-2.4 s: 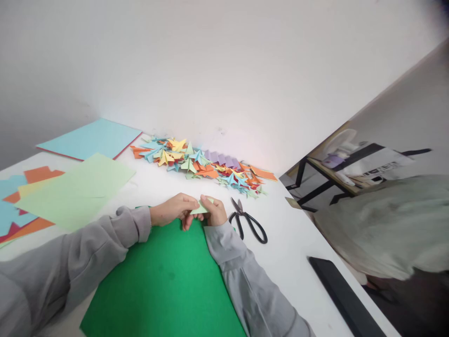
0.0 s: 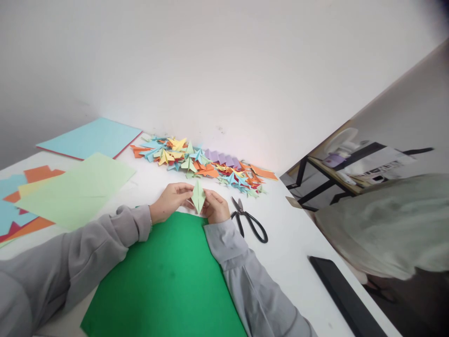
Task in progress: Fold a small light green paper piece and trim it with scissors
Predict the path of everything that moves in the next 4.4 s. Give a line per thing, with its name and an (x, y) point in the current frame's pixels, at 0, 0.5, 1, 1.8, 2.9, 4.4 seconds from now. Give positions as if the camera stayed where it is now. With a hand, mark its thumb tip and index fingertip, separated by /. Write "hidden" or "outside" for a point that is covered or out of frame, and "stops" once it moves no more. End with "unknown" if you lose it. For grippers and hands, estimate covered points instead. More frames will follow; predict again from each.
left hand: (198, 194)/(199, 191) (196, 194)/(198, 181) (200, 201)/(201, 191) (197, 192)/(198, 195) (196, 192)/(190, 188) (197, 200)/(198, 190)
right hand: (206, 192)/(200, 190) (203, 195)/(205, 182) (204, 194)/(202, 187) (209, 190)/(199, 195) (206, 190)/(205, 204) (204, 191)/(205, 202)

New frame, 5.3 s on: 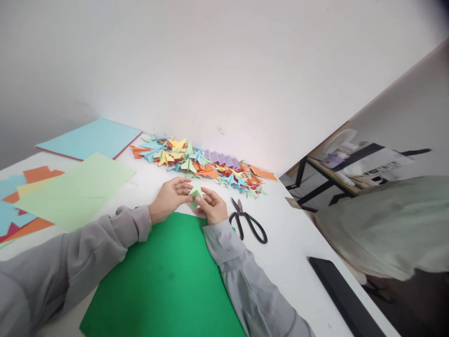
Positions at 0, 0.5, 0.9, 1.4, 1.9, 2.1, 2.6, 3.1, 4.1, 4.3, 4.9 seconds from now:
small light green folded paper: (196, 191) (198, 196) (199, 198) (198, 199) (193, 206) (193, 207) (194, 206) (193, 207) (195, 192) (194, 192) (199, 194)
left hand: (196, 199)/(192, 182) (197, 198)/(194, 188) (199, 200)/(195, 192) (198, 200)/(195, 193) (197, 196)/(194, 197) (197, 196)/(192, 198) (197, 196)/(193, 198) (195, 191)/(192, 199) (196, 188)/(193, 191) (198, 189)/(193, 193) (202, 194)/(199, 195)
right hand: (196, 196)/(199, 190) (196, 197)/(199, 200) (196, 199)/(201, 202) (199, 196)/(202, 203) (193, 201)/(198, 207) (194, 200)/(198, 206) (191, 202)/(197, 204) (191, 203)/(198, 206) (200, 183)/(197, 192) (199, 184)/(197, 193) (203, 188)/(204, 201)

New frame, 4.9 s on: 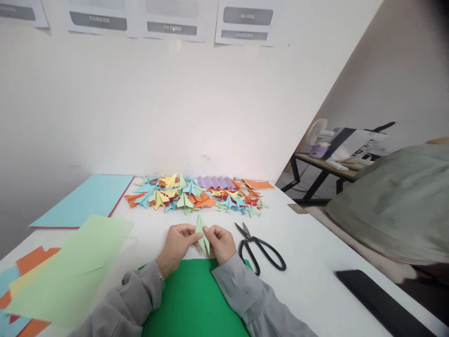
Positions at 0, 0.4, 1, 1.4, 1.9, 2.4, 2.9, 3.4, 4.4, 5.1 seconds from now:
small light green folded paper: (201, 234) (201, 233) (201, 234) (208, 231) (205, 240) (195, 243) (191, 237) (190, 231) (187, 231) (183, 227)
left hand: (204, 234)/(202, 234) (207, 239)/(203, 235) (208, 242)/(206, 229) (211, 245)/(205, 230) (204, 231)/(202, 228) (193, 223)/(195, 230) (188, 218)/(191, 223) (193, 225)/(191, 230) (183, 216)/(185, 226) (185, 219)/(184, 218)
right hand: (203, 226)/(208, 240) (204, 225)/(206, 236) (201, 231)/(200, 234) (204, 226)/(207, 237) (199, 231)/(210, 246) (190, 240)/(204, 254) (191, 238)/(195, 248) (190, 237)/(192, 246) (190, 237)/(194, 250) (191, 239)/(194, 246)

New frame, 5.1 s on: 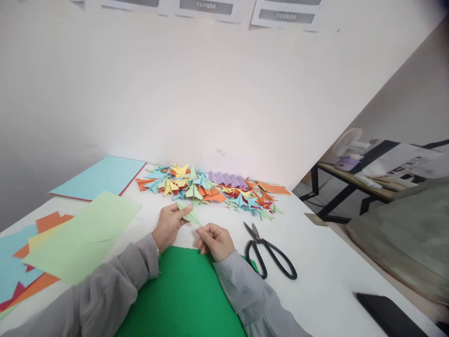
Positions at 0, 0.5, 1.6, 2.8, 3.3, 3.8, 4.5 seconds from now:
small light green folded paper: (189, 215) (193, 217) (197, 218) (199, 223) (200, 223) (199, 222) (198, 220)
left hand: (193, 208)/(192, 207) (191, 204)/(196, 213) (192, 204)/(197, 211) (200, 213)/(193, 205) (202, 220)/(199, 214) (204, 221)/(200, 217) (206, 227)/(201, 215)
right hand: (197, 228)/(199, 236) (202, 224)/(200, 235) (200, 224)/(197, 235) (208, 226)/(204, 221) stops

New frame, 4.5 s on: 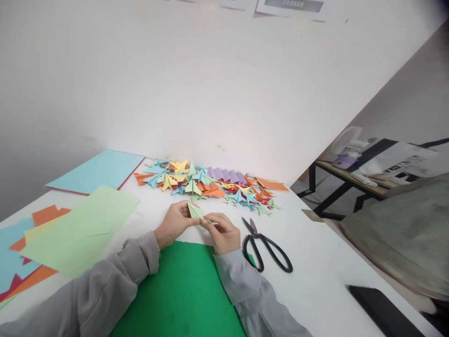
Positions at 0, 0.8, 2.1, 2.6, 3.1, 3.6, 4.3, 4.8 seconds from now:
left hand: (205, 222)/(199, 209) (205, 218)/(199, 219) (206, 222)/(202, 218) stops
right hand: (204, 220)/(204, 219) (204, 218)/(207, 222) (206, 216)/(205, 223) (204, 218)/(205, 222) (204, 218)/(205, 223) (204, 217)/(205, 223) (204, 218)/(206, 225) (204, 218)/(210, 228)

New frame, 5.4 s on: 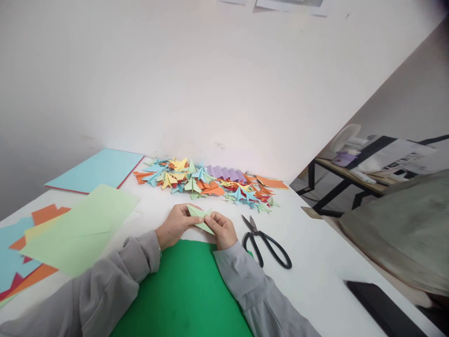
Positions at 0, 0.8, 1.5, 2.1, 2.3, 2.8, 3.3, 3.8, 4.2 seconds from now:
left hand: (206, 220)/(203, 212) (205, 222)/(204, 213) (203, 211)/(201, 212) (203, 209)/(201, 214) (202, 208)/(204, 216) (207, 217)/(205, 218) stops

